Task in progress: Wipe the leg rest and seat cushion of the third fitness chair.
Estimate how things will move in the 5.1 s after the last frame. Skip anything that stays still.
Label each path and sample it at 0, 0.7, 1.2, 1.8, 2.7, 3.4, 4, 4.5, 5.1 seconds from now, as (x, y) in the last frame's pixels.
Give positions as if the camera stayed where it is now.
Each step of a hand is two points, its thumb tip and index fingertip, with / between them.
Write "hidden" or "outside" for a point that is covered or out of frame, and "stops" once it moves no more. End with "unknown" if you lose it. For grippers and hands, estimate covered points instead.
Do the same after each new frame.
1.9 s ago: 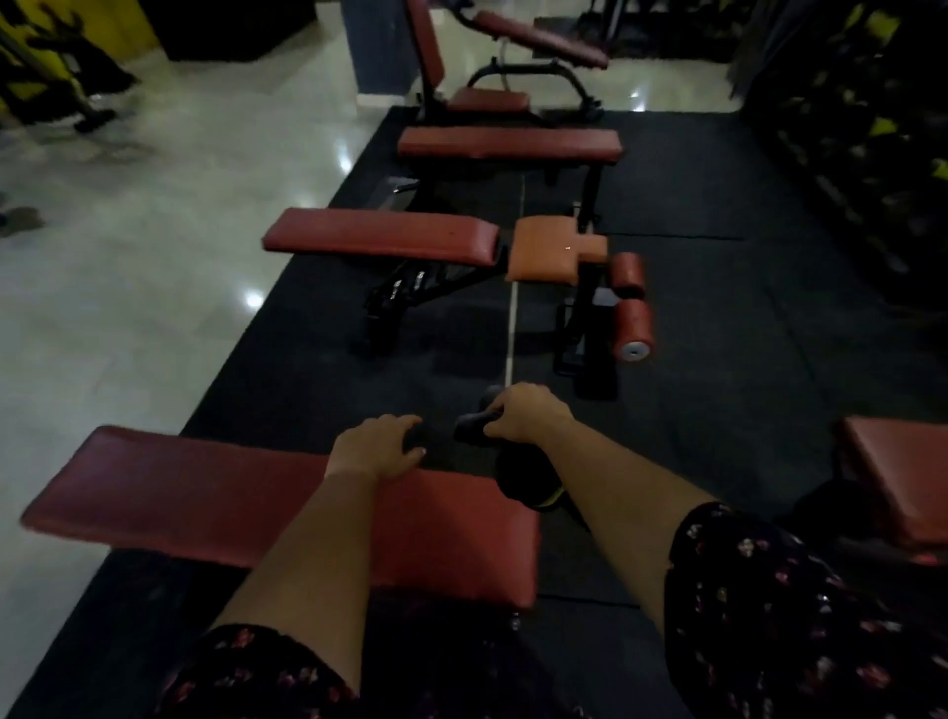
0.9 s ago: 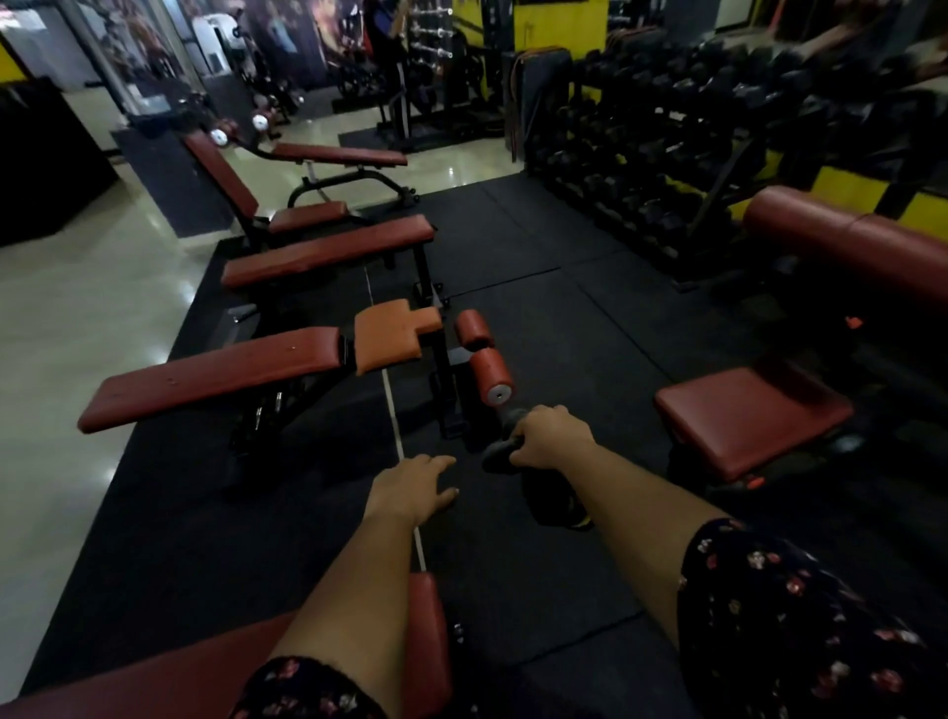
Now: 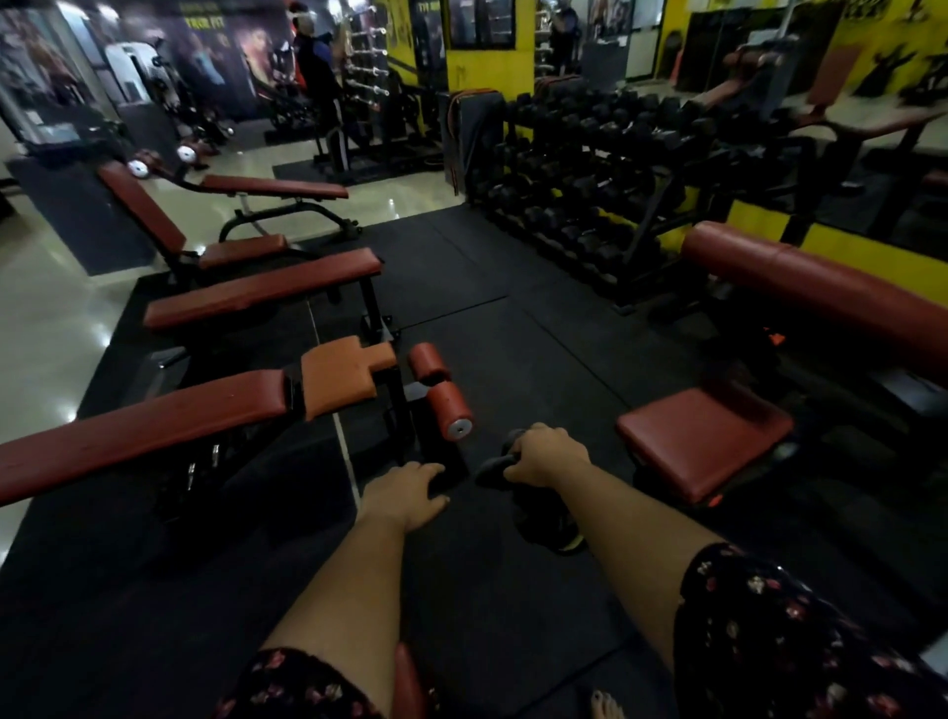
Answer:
dark gray cleaning cloth: (530, 489) (628, 389) (573, 342) (551, 280) (549, 215) (480, 184) (436, 191) (450, 209) (477, 228)
left hand: (447, 496)/(442, 462) (553, 399)/(544, 379) (519, 346)/(514, 334) (507, 277)/(505, 269) (514, 210)/(510, 206) (450, 186)/(442, 184) (426, 197)/(412, 199) (464, 221)/(449, 228) (496, 242)/(483, 250)
right hand: (507, 468)/(517, 449) (608, 371)/(613, 363) (559, 327)/(564, 324) (542, 266)/(548, 266) (542, 204)/(546, 204) (471, 177)/(472, 179) (429, 184)/(421, 186) (447, 205)/(439, 210) (473, 224)/(463, 230)

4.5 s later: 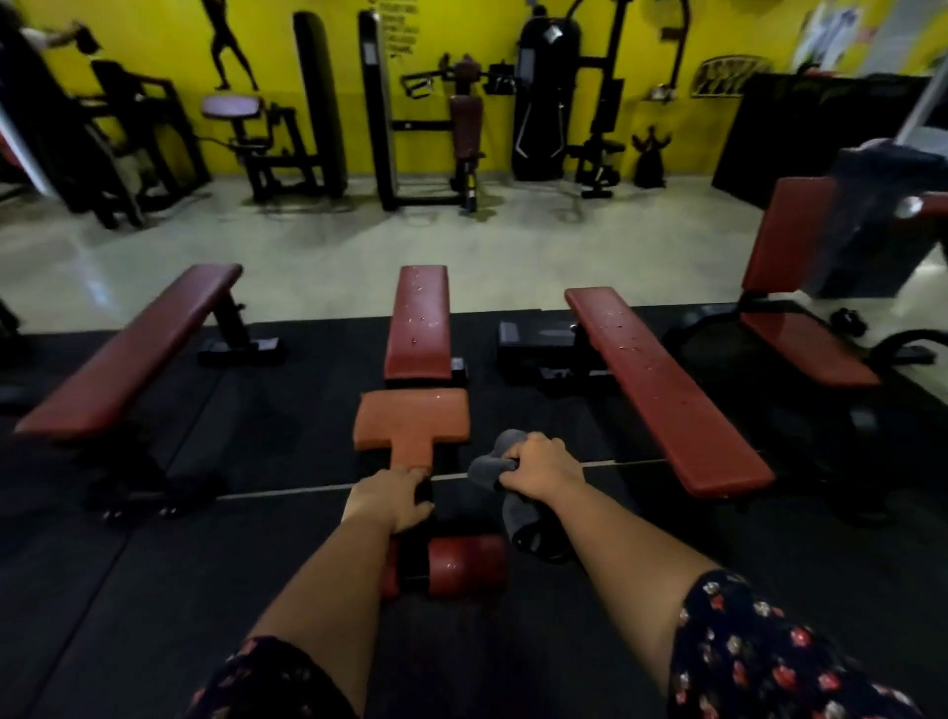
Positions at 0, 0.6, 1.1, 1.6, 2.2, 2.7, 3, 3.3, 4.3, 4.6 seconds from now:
dark gray cleaning cloth: (517, 497) (459, 568) (474, 557) (456, 598) (446, 543) (449, 547) (446, 554) (445, 575) (465, 581) (480, 568)
left hand: (427, 508)/(421, 473) (346, 585)/(349, 548) (378, 565)/(370, 540) (365, 572)/(364, 542) (404, 594)/(400, 566) (398, 556)/(389, 541) stops
right hand: (500, 475)/(500, 464) (442, 543)/(442, 522) (460, 534)/(465, 516) (441, 579)/(448, 556) (445, 545)/(438, 528) (440, 552)/(442, 536) (438, 539)/(436, 527) (444, 588)/(435, 573) (469, 604)/(456, 580) (483, 577)/(474, 556)

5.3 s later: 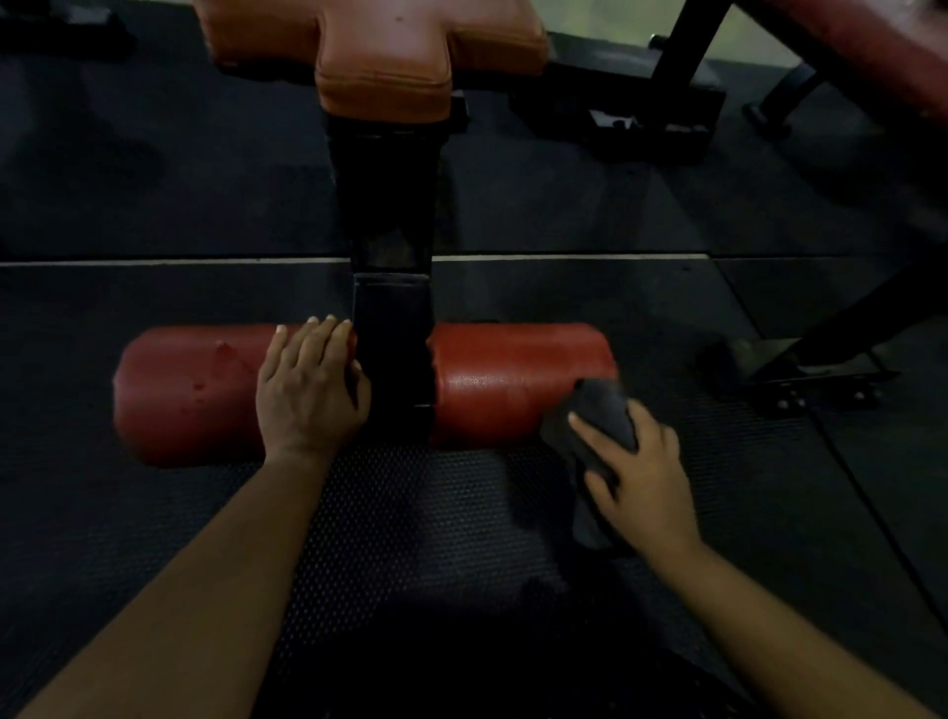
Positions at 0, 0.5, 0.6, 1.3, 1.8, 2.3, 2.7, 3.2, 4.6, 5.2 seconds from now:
dark gray cleaning cloth: (592, 442) (623, 360) (598, 344) (581, 337) (623, 429) (555, 474) (456, 462) (432, 478) (598, 422) (624, 430)
right hand: (591, 468)/(577, 414) (604, 318)/(596, 294) (572, 305)/(557, 282) (558, 312)/(531, 302) (629, 393)/(625, 351) (591, 442)/(596, 438) (489, 436)/(489, 439) (437, 495)/(418, 429) (603, 417)/(603, 363) (636, 395)/(632, 364)

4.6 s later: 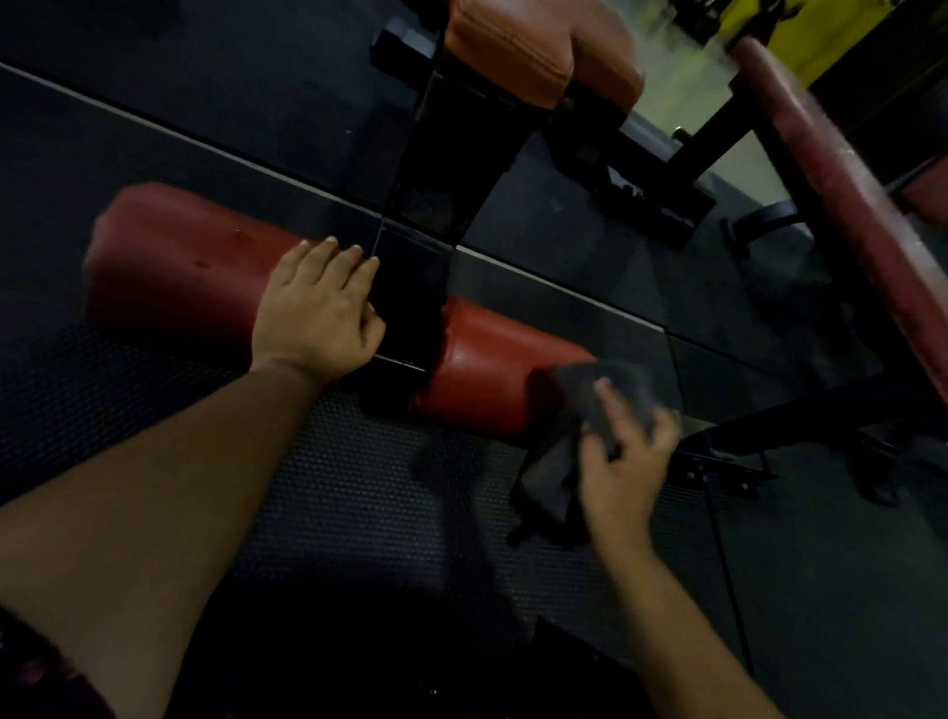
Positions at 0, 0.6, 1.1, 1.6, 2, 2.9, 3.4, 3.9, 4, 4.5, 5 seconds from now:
dark gray cleaning cloth: (585, 434) (586, 452) (551, 360) (335, 276) (284, 362) (222, 306) (177, 225) (264, 225) (285, 232) (408, 299) (349, 401)
left hand: (367, 306)/(356, 260) (365, 302)/(356, 256) (334, 289)/(346, 228) (197, 299)/(139, 206) (196, 317)/(143, 206) (175, 333)/(77, 202) (171, 330)/(107, 239) (101, 193)/(94, 136) (189, 199)/(197, 156) (201, 238)/(207, 198) (198, 236)/(207, 198)
right hand: (592, 431)/(607, 383) (609, 423)/(611, 395) (531, 343)/(545, 299) (327, 243)/(332, 202) (280, 418)/(243, 363) (240, 349)/(169, 303) (138, 204)/(98, 161) (223, 183)/(202, 166) (242, 185)/(221, 166) (386, 250)/(389, 237) (340, 397)/(372, 333)

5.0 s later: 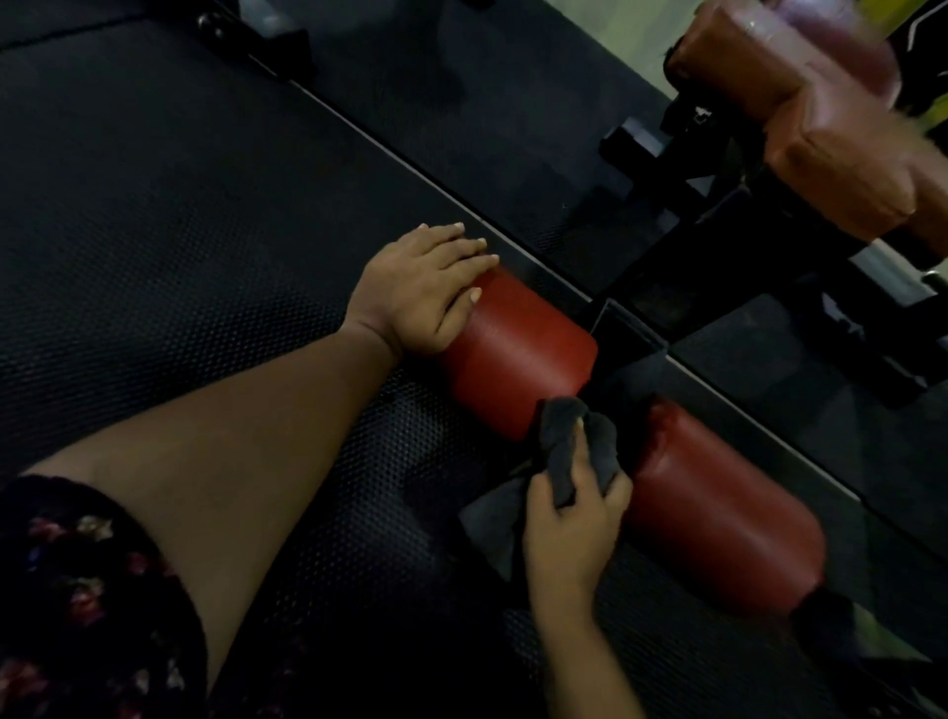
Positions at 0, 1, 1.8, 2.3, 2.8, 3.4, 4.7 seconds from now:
dark gray cleaning cloth: (551, 474) (490, 436) (640, 362) (570, 402) (695, 589) hidden hidden
left hand: (470, 282)/(483, 250) (471, 284)/(482, 253) (473, 283)/(482, 250) (477, 293)/(491, 247) (461, 437)/(479, 335) unknown
right hand: (547, 468)/(590, 413) (439, 449)/(435, 430) (635, 354)/(654, 316) (534, 431)/(565, 350) (678, 569)/(636, 470) unknown

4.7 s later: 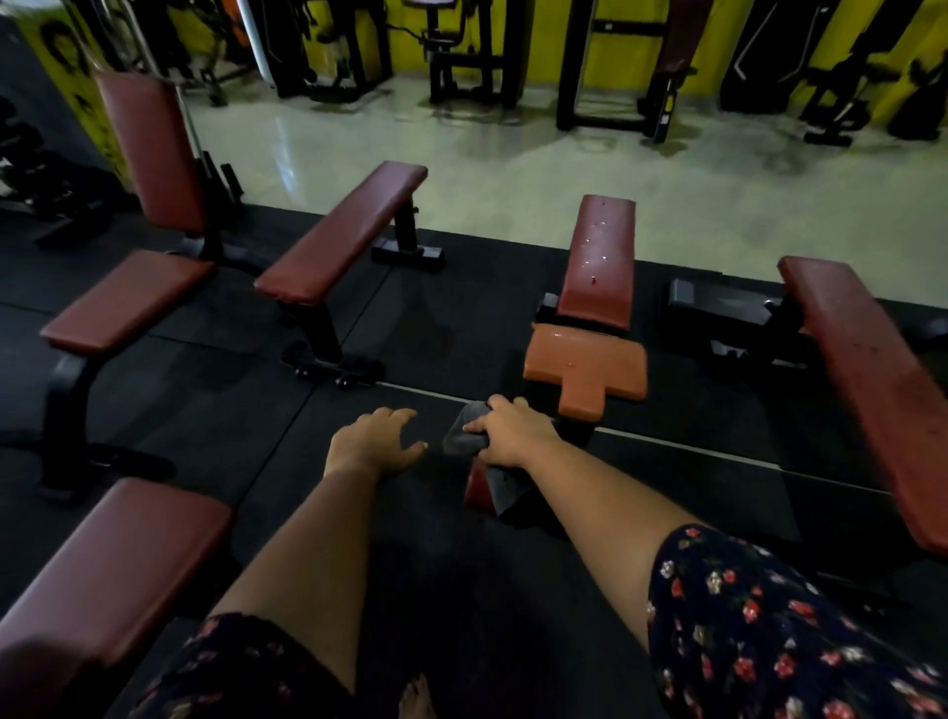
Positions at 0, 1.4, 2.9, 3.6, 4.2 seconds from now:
dark gray cleaning cloth: (489, 457) (373, 268) (456, 194) (547, 189) (585, 185)
left hand: (424, 438)/(410, 403) (328, 261)/(321, 245) (424, 174)/(431, 165) (528, 165)/(539, 161) (581, 166)/(598, 165)
right hand: (476, 449)/(465, 427) (367, 262)/(358, 251) (450, 185)/(455, 180) (549, 183)/(552, 180) (587, 179)/(596, 179)

